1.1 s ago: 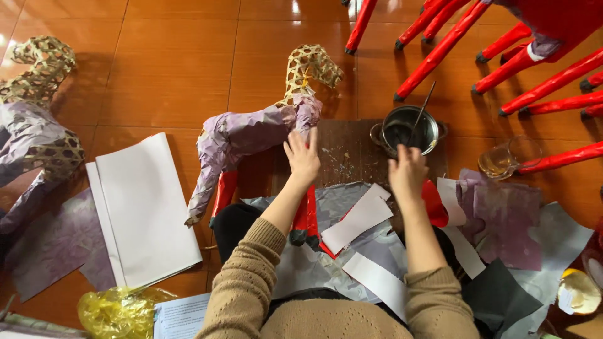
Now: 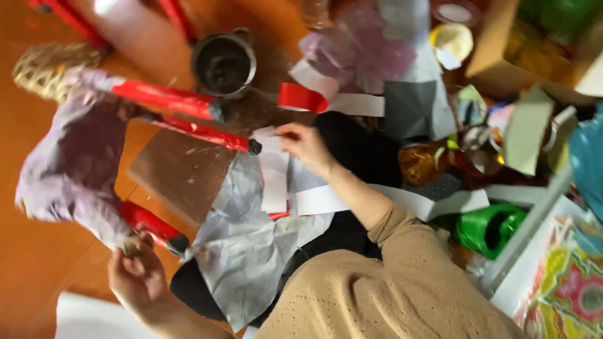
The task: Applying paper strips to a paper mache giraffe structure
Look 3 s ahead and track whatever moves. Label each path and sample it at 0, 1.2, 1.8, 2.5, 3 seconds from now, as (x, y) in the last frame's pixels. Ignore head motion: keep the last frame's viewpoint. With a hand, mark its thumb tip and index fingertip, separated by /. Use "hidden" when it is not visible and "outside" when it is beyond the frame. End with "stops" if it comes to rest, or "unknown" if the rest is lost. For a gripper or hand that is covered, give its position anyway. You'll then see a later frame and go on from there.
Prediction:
purple paper mache giraffe with red legs: (80, 151) (119, 170) stops
dark gray paper sheet: (408, 111) (404, 101) (246, 209) (224, 237) (227, 230)
left hand: (119, 249)/(129, 235) (243, 259)/(244, 249) (263, 230)/(250, 217) (207, 259)/(217, 246) (206, 253)/(211, 242)
right hand: (280, 139)/(277, 132) (414, 120)/(417, 115) (276, 228)/(262, 220) (228, 217)/(223, 206) (354, 143)/(349, 139)

